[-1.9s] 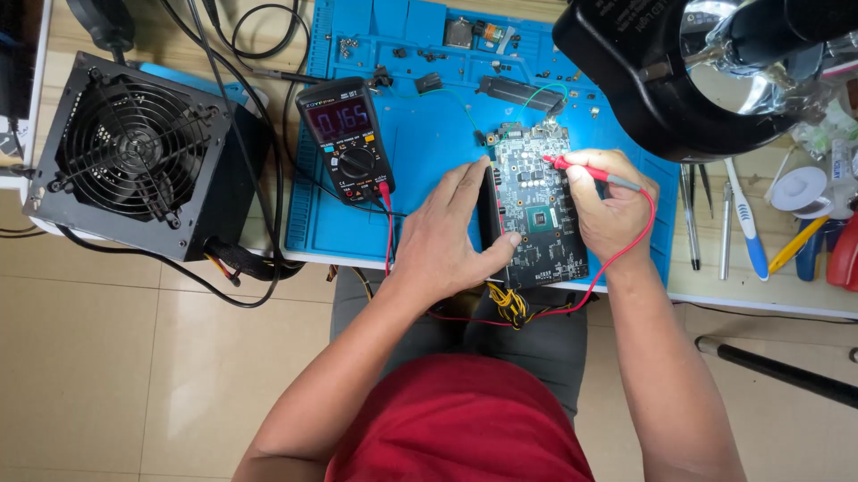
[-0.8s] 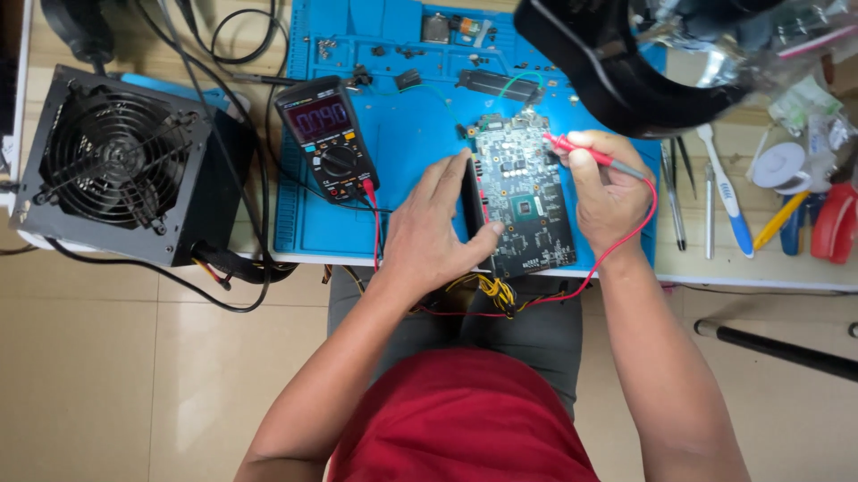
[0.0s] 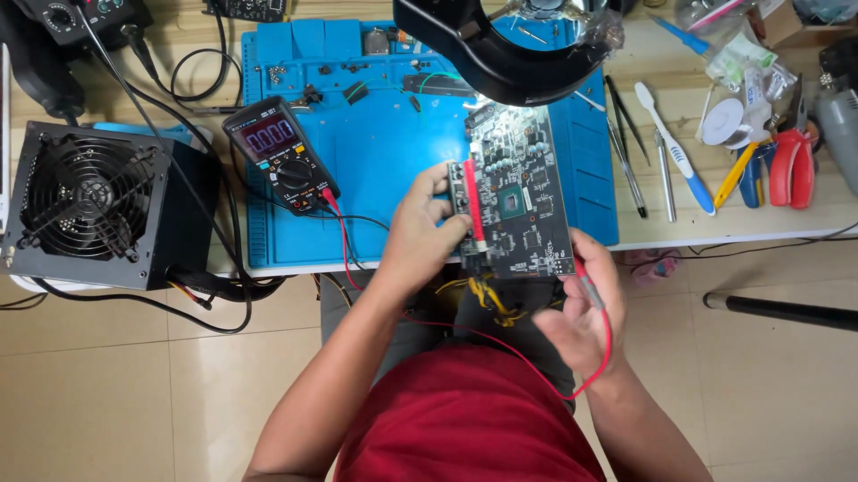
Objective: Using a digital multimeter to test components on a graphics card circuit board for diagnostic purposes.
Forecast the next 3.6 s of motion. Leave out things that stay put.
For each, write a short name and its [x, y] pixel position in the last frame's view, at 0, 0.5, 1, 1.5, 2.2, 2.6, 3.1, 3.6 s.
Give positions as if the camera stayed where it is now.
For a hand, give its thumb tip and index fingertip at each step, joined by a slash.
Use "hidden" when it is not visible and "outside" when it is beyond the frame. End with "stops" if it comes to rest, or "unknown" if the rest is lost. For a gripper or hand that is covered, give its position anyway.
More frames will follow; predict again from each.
graphics card circuit board: [517, 190] [486, 190] [463, 202] [474, 190] [471, 198] [468, 200] stops
red multimeter probe: [585, 276] [548, 247] [481, 272] [484, 270] [520, 169] [514, 168] [508, 170] [505, 171]
left hand: [467, 225]/[455, 168] [470, 209]/[487, 188] [437, 202]/[438, 191] [444, 188]/[449, 176] [440, 196]/[421, 170] [435, 198]/[404, 156] [434, 213]/[393, 154] [393, 269]/[376, 218]
right hand: [527, 317]/[555, 227] [538, 262]/[512, 248] [475, 285]/[457, 273] [478, 295]/[462, 278] [501, 166]/[500, 157] [493, 162]/[492, 155] [490, 165]/[489, 158] [485, 165]/[485, 161]

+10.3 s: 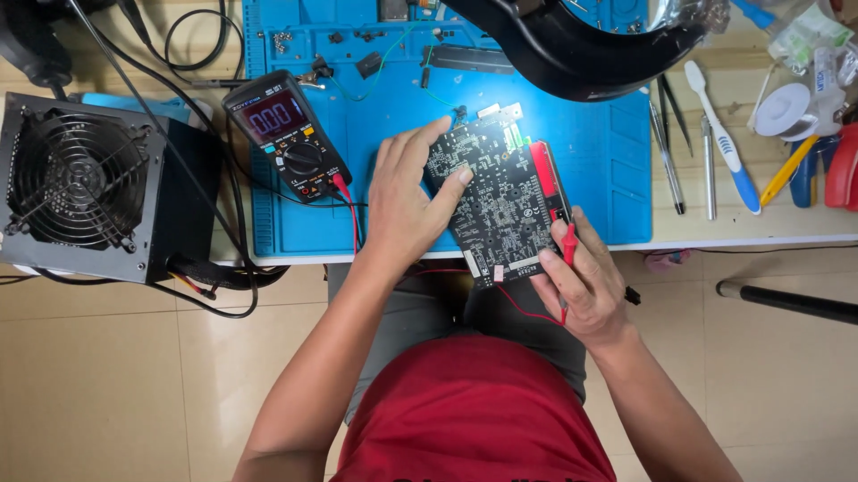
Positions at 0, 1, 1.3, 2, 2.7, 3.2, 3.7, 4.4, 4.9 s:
graphics card circuit board: [493, 197] [495, 198] [496, 199] [523, 200] [572, 167] [546, 170] [535, 162] [514, 170] [512, 174]
red multimeter probe: [568, 249] [575, 248] [579, 248] [596, 234] [637, 266] [604, 263] [605, 255] [627, 163] [582, 163]
left hand: [466, 172]/[447, 120] [465, 174]/[447, 120] [465, 176]/[447, 120] [413, 187]/[441, 113] [452, 164]/[434, 149] [443, 160]/[441, 173] [435, 152]/[439, 166] [434, 151]/[442, 154] [438, 155]/[442, 152]
right hand: [531, 271]/[536, 250] [534, 274]/[545, 254] [542, 269]/[548, 255] [576, 254]/[569, 240] [612, 237]/[613, 215] [581, 243]/[576, 218] [589, 247]/[590, 226] [575, 180]/[608, 135] [515, 191]/[555, 149]

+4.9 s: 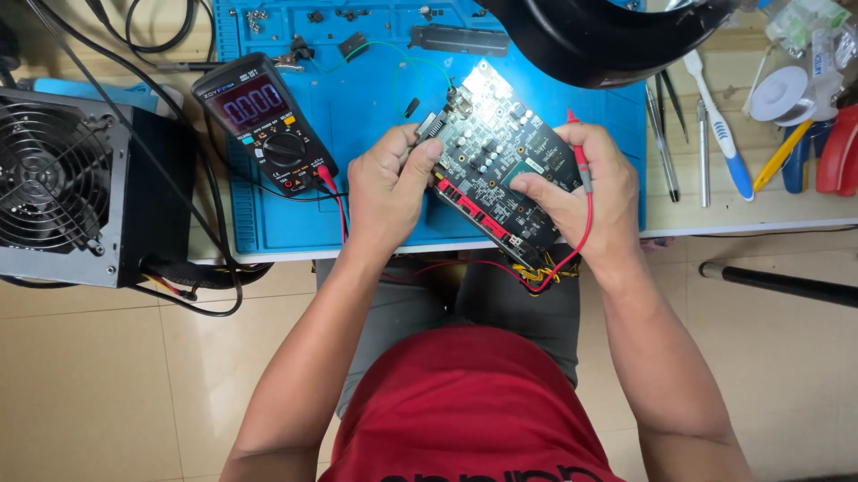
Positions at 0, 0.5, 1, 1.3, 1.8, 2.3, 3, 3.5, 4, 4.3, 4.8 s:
red multimeter probe: [579, 151] [579, 154] [580, 158] [579, 159] [586, 155] [588, 158] [594, 161] [593, 171] [541, 232] [534, 229] [545, 226]
left hand: [430, 144]/[434, 141] [433, 149]/[435, 142] [438, 149]/[439, 142] [437, 148]/[440, 142] [434, 147]/[428, 126] [429, 145]/[426, 110] [467, 175]/[458, 144] [476, 186]/[462, 153] [472, 180]/[461, 152] [467, 174]/[458, 147] [464, 171]/[456, 145]
right hand: [510, 182]/[552, 137] [515, 177]/[552, 142] [515, 178]/[554, 138] [514, 177]/[554, 136] [524, 170]/[564, 130] [542, 161]/[565, 133] [555, 161]/[569, 143] [539, 203]/[563, 151] [499, 252]/[514, 215] [504, 244]/[506, 214] [519, 228]/[515, 193]

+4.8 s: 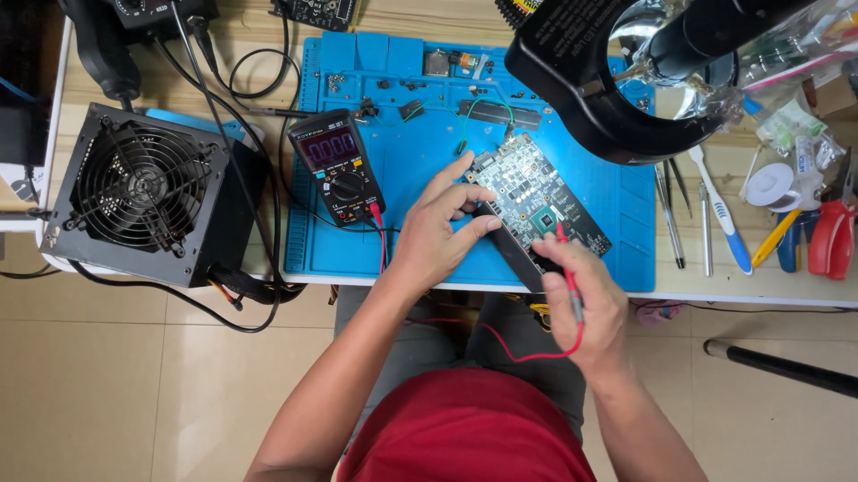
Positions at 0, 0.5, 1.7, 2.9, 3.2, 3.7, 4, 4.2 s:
graphics card circuit board: [536, 210] [532, 211] [536, 210] [541, 209] [531, 223] stops
red multimeter probe: [568, 272] [574, 189] [583, 188] [586, 311] [533, 320] [587, 265] [585, 196] [577, 205]
left hand: [498, 219]/[492, 197] [497, 220]/[490, 197] [495, 211]/[485, 201] [487, 202]/[484, 194] [491, 203]/[485, 185] [493, 205]/[484, 184] [497, 211]/[482, 182] [499, 212]/[485, 183]
right hand: [545, 272]/[543, 241] [550, 189]/[556, 178] [561, 186]/[564, 176] [542, 313]/[553, 298] [499, 330]/[500, 318] [563, 267]/[570, 244] [562, 189]/[565, 179] [552, 193]/[555, 188]

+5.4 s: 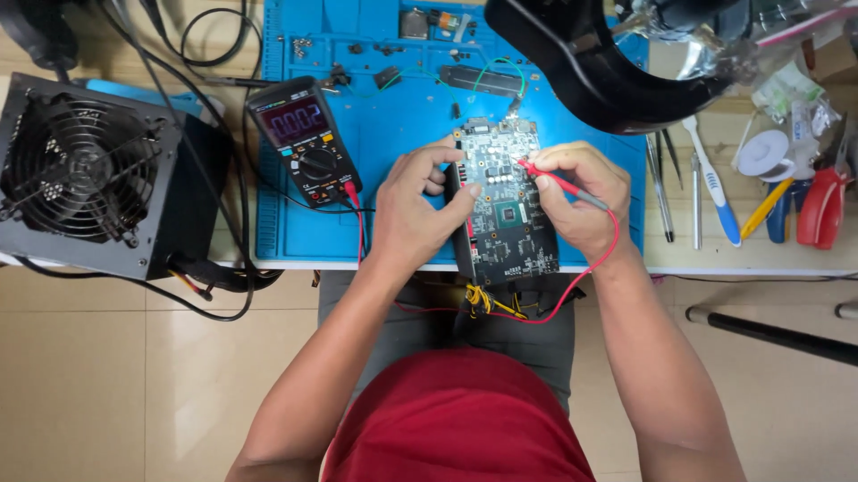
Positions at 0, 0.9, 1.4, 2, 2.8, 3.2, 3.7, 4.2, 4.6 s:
left hand: [474, 189]/[457, 157] [481, 191]/[451, 144] stops

